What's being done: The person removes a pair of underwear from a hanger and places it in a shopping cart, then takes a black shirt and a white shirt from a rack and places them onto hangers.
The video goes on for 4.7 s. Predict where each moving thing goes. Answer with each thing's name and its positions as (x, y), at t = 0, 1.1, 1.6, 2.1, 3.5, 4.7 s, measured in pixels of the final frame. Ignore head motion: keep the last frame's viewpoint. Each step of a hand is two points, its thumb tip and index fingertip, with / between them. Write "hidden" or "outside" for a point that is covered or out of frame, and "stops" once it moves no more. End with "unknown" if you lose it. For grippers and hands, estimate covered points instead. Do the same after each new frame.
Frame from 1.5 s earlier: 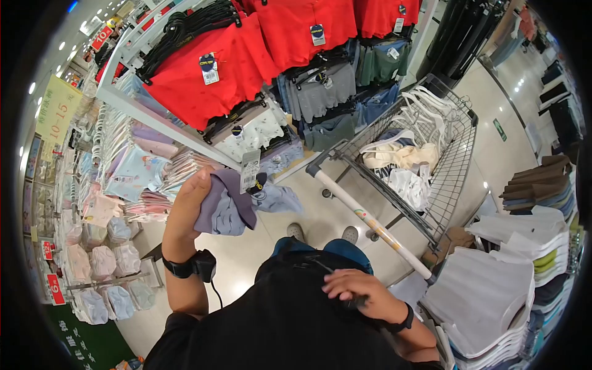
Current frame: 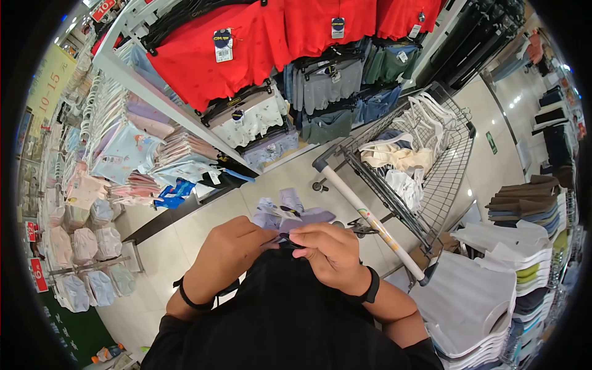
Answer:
lavender patterned underwear: (285, 217) (278, 219) (222, 203) (220, 216) (293, 219) (294, 223)
black clip hanger: (289, 242) (295, 226) (273, 183) (265, 177) (268, 238) (273, 233)
left hand: (273, 247)/(271, 237) (263, 226)/(250, 213) (195, 198)/(185, 188) (162, 202)/(161, 189) (271, 247)/(277, 222) (277, 239)/(278, 225)
right hand: (299, 248)/(297, 238) (323, 267)/(330, 242) (330, 228)/(333, 223) (269, 205)/(269, 179) (281, 256)/(285, 255) (299, 239)/(294, 235)

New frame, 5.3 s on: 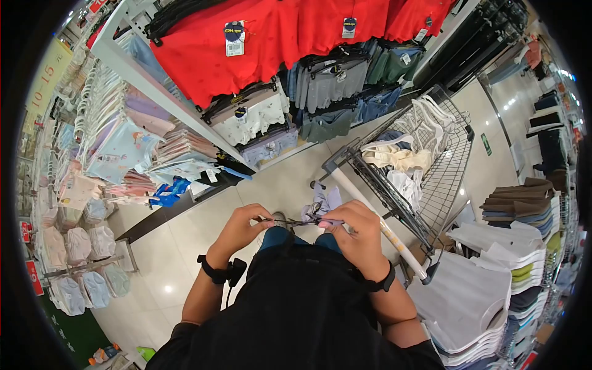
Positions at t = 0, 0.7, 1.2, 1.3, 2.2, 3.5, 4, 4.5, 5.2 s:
lavender patterned underwear: (321, 207) (290, 212) (269, 200) (269, 190) (274, 151) (269, 150) stops
black clip hanger: (294, 222) (275, 208) (267, 194) (265, 184) (277, 130) hidden hidden hidden hidden
white patterned underwear: (406, 187) (406, 187) (406, 187) (406, 187) (406, 187) (406, 187) (399, 185) (395, 98) (380, 143)
metal shopping cart: (407, 166) (407, 166) (418, 170) (418, 170) (398, 157) (405, 156) stops
left hand: (272, 224)/(272, 220) (258, 214)/(253, 210) (261, 201)/(262, 194) (262, 199)/(262, 195) (265, 138)/(265, 137) (247, 174)/(245, 174) (253, 208)/(255, 210) (407, 130)/(404, 111) (376, 120)/(369, 110)
right hand: (325, 224)/(327, 218) (344, 224)/(344, 220) (382, 228)/(386, 217) (380, 230)/(389, 212) (373, 225)/(380, 212) (422, 179)/(424, 177) (386, 170)/(386, 171) (431, 159)/(426, 149) (417, 162)/(419, 166)

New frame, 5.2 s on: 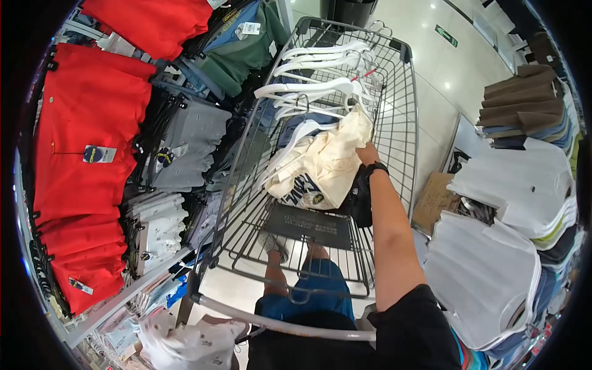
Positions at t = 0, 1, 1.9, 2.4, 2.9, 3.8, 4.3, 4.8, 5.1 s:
white patterned underwear: (190, 342) (224, 324) outside outside outside outside outside outside outside
black clip hanger: hidden (367, 133) outside outside outside outside stops
left hand: (164, 341)/(157, 321) (168, 345)/(165, 329) outside outside outside outside outside outside outside
right hand: (356, 149)/(364, 146) (382, 123)/(380, 117) outside outside outside outside outside outside outside

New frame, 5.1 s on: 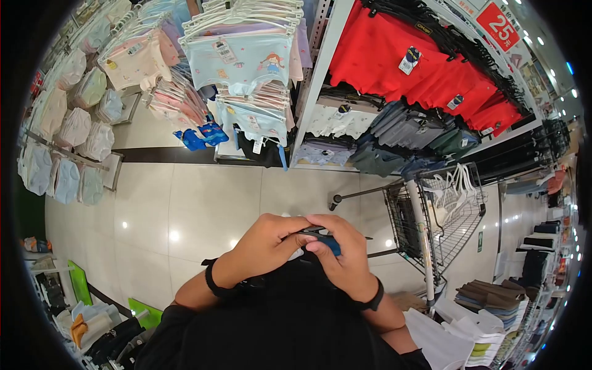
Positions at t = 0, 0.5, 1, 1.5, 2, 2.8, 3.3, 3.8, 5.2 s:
white patterned underwear: (294, 250) (303, 226) (305, 224) (315, 225) (317, 235) (320, 215) (271, 221) (304, 228) (326, 244)
black clip hanger: (326, 237) (324, 236) (328, 235) (332, 240) (345, 228) (364, 196) (349, 212) (306, 190) (302, 233)
left hand: (312, 238)/(316, 230) (304, 248)/(309, 223) (311, 256)/(326, 228) (318, 249)/(341, 226) (322, 238)/(327, 220) (313, 188)/(308, 182) (253, 198)/(254, 194) (217, 192)/(222, 190) (310, 238)/(309, 228)
right hand: (304, 248)/(311, 218) (315, 242)/(317, 229) (319, 240)/(321, 227) (327, 242)/(325, 234) (330, 238)/(329, 224) (362, 229)/(369, 217) (293, 226)/(296, 206) (364, 225)/(359, 212) (337, 255)/(333, 235)

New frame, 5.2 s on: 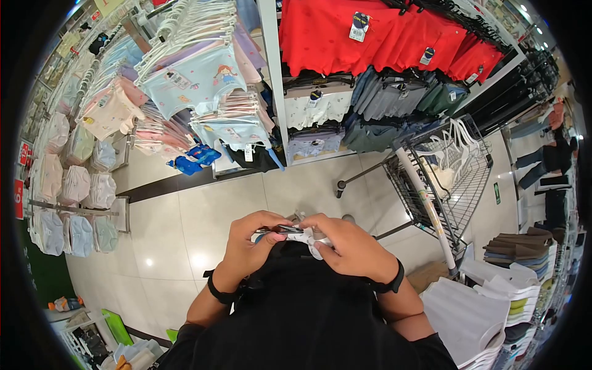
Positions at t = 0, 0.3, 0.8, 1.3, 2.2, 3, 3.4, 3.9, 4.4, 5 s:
white patterned underwear: (303, 237) (307, 232) (306, 225) (304, 231) (267, 238) (290, 202) (317, 195) (325, 134) (316, 113) (328, 106)
black clip hanger: (276, 231) (270, 232) (276, 232) (260, 220) (260, 231) (285, 204) (325, 174) (334, 104) (324, 87) (339, 82)
metal shopping cart: (438, 181) (438, 181) (438, 181) (438, 181) (438, 181) (438, 181) (438, 181) (449, 167) stops
left hand: (285, 234)/(283, 225) (279, 233)/(278, 229) (286, 233)/(283, 228) (273, 224)/(274, 218) (251, 280)/(265, 277) (248, 214)/(248, 206) (276, 183)/(273, 185) (300, 109)/(296, 115) (291, 94)/(286, 101) (301, 94)/(298, 84)
right hand: (318, 246)/(307, 227) (325, 239)/(313, 229) (315, 232)/(309, 227) (324, 233)/(320, 221) (316, 208)/(312, 193) (334, 205)/(331, 198) (384, 194)/(384, 182) (453, 237)/(456, 230) (452, 241)/(453, 234) (451, 240)/(446, 244)

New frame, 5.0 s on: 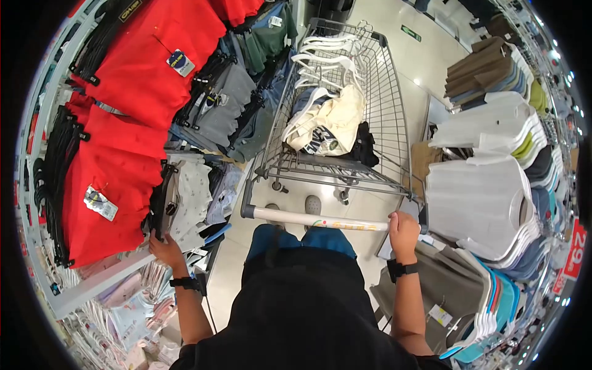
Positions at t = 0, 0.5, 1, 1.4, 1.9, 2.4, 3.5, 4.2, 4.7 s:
metal shopping cart: (333, 129) (336, 143) (365, 146) (387, 133) (394, 128) (370, 177) (310, 324) (300, 368) outside
left hand: (162, 234)/(152, 231) (253, 211)/(253, 202) (259, 186)/(255, 196) (279, 146)/(271, 151) (293, 137)/(286, 138) (262, 192)/(256, 189) (226, 328)/(227, 319) (224, 361)/(228, 361) outside
right hand: (395, 215)/(393, 220) (397, 239)/(398, 233) (412, 235)/(415, 233) (433, 203)/(436, 206) (440, 203)/(441, 203) (408, 263)/(410, 262) (335, 367)/(337, 366) outside outside

